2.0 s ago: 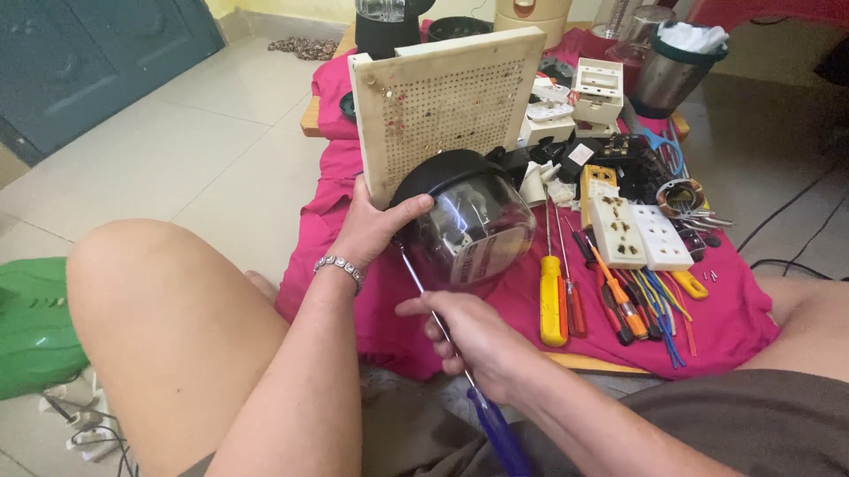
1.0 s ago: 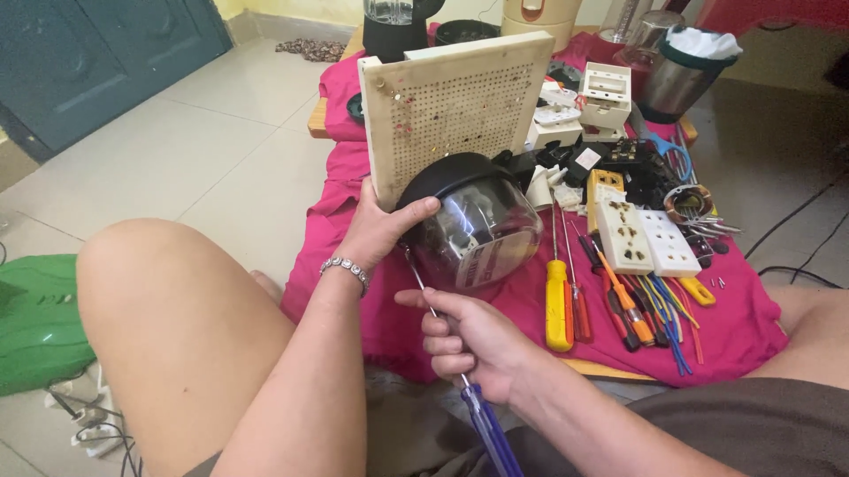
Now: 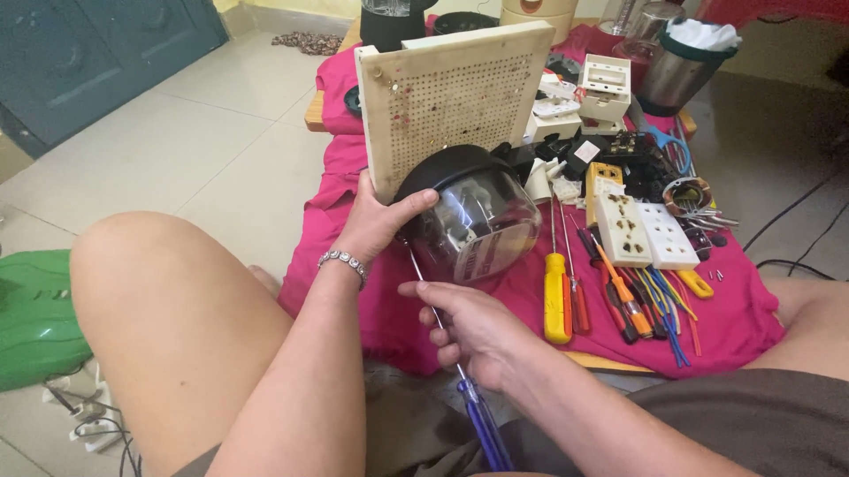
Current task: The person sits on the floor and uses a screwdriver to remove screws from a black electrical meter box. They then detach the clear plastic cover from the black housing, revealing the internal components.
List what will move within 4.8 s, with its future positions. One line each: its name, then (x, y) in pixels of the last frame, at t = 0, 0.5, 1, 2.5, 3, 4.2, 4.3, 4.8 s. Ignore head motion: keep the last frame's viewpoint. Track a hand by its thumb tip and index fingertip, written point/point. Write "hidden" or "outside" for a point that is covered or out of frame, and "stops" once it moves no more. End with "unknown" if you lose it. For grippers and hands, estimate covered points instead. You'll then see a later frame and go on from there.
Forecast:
blue-handled screwdriver: (463, 376) (469, 373) (458, 377) (447, 384) (455, 387) (610, 283) (614, 290) (616, 292)
left hand: (429, 199)/(395, 169) (444, 197)/(402, 173) (444, 197)/(402, 173) (446, 194)/(404, 172) (429, 199)/(397, 171) stops
right hand: (426, 287)/(405, 289) (423, 287)/(413, 293) (419, 278)/(402, 283) (410, 278)/(417, 288) (422, 331)/(406, 342) (613, 286)/(605, 263) (618, 293)/(608, 270) (624, 296)/(609, 271)

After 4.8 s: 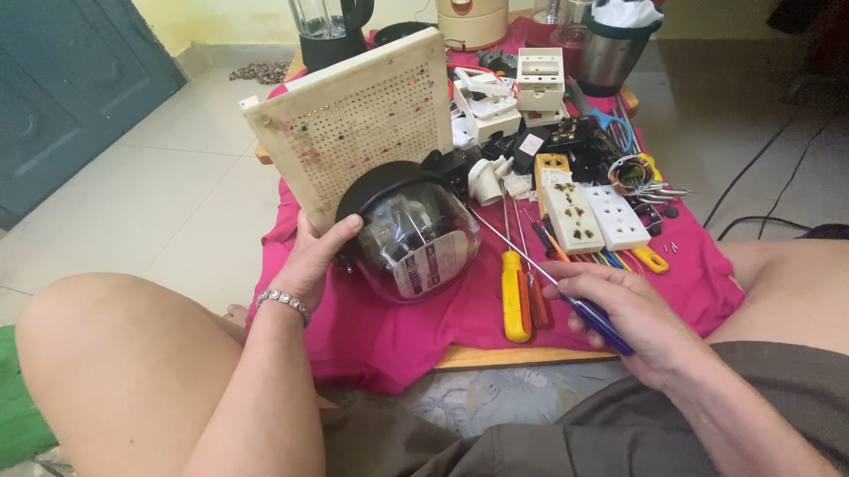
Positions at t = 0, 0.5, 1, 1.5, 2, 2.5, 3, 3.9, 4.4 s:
right hand: (563, 288)/(552, 263) (563, 282)/(551, 261) (564, 289)/(553, 263) (559, 284)/(549, 263) (561, 280)/(551, 259) (574, 273)/(556, 296) (549, 292)/(545, 274) (557, 299)/(547, 271) (554, 303)/(544, 263)

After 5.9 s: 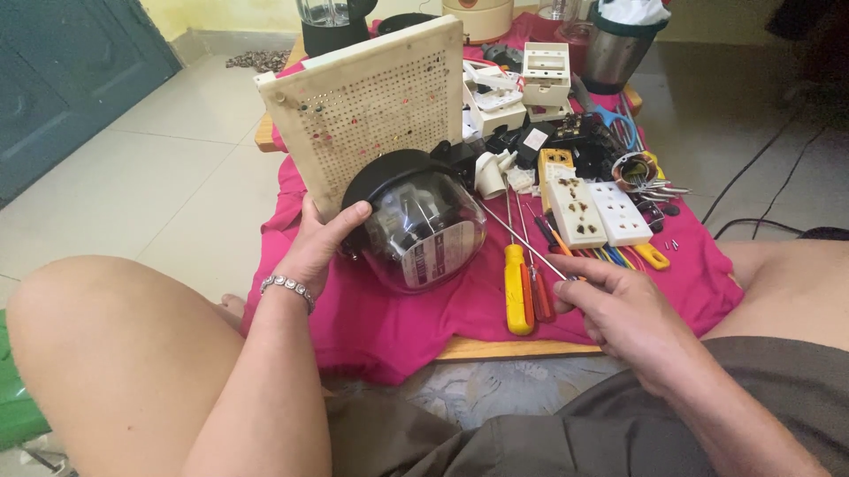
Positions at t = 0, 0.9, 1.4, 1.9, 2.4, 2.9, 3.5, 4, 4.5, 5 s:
blue-handled screwdriver: (561, 276) (563, 275) (563, 270) (565, 274) (566, 266) (570, 270) (573, 265) (574, 267) (580, 263) (584, 256)
right hand: (566, 291)/(550, 263) (562, 295)/(550, 263) (567, 283)/(557, 254) (571, 292)/(563, 267) (578, 291)/(559, 256) (568, 288)/(563, 262) (579, 285)/(571, 255) (577, 289)/(577, 260) (583, 281)/(577, 256) (580, 275)/(579, 248)

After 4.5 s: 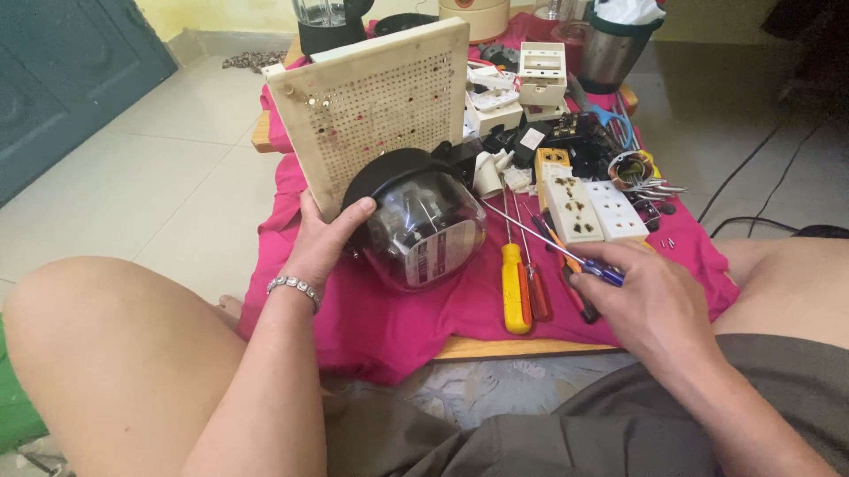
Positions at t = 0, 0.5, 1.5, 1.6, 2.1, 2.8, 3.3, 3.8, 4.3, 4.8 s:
blue-handled screwdriver: (578, 261) (583, 254) (457, 359) (456, 357) (453, 347) (449, 353) (447, 345) (443, 359) (481, 356) (601, 248)
right hand: (582, 279)/(576, 254) (579, 273)/(577, 246) (471, 350)/(438, 350) (469, 348)/(437, 350) (464, 348)/(437, 341) (466, 340)/(428, 343) (464, 336)/(429, 338) (448, 362)/(424, 344) (475, 371)/(455, 338) (599, 259)/(605, 238)

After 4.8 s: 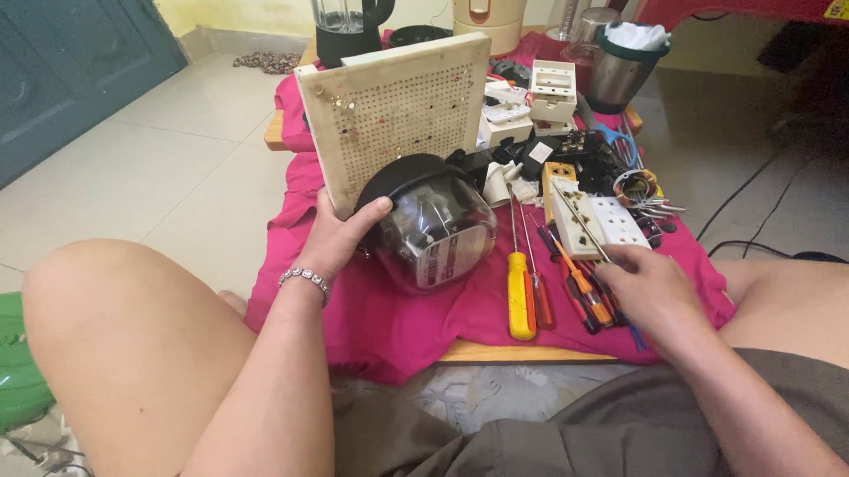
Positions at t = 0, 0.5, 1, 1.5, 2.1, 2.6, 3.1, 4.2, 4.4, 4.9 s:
blue-handled screwdriver: (608, 261) (550, 275) stops
left hand: (382, 205)/(352, 188) (401, 204)/(355, 182) (400, 204)/(355, 181) (403, 200)/(356, 180) (398, 201)/(354, 182) stops
right hand: (605, 272)/(610, 253) (539, 230)/(539, 228) (489, 208)/(486, 222) (525, 218)/(525, 221) (391, 298)/(383, 305) (372, 242)/(357, 259) stops

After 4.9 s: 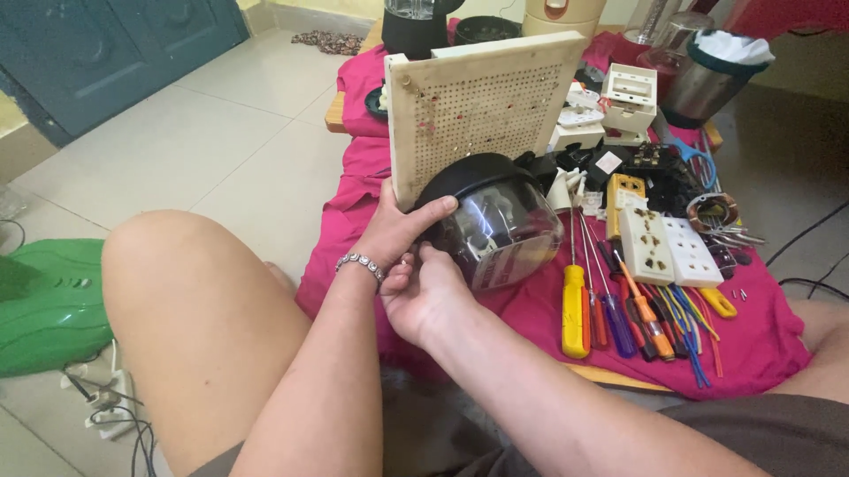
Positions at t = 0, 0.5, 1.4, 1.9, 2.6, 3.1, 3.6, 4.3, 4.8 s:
left hand: (460, 200)/(420, 176) (462, 201)/(420, 176) (461, 200)/(415, 175) (424, 196)/(382, 199) (424, 241)/(421, 255) (413, 241)/(424, 258) (421, 238)/(418, 259) (420, 245)/(420, 257) (409, 242)/(408, 254)
right hand: (430, 244)/(415, 248) (428, 242)/(414, 249) (550, 235)/(546, 267) (545, 212)/(555, 217) (544, 215)/(552, 216) (541, 213)/(551, 215) (540, 212)/(550, 215) (531, 216)/(546, 214) (522, 217)/(544, 211)

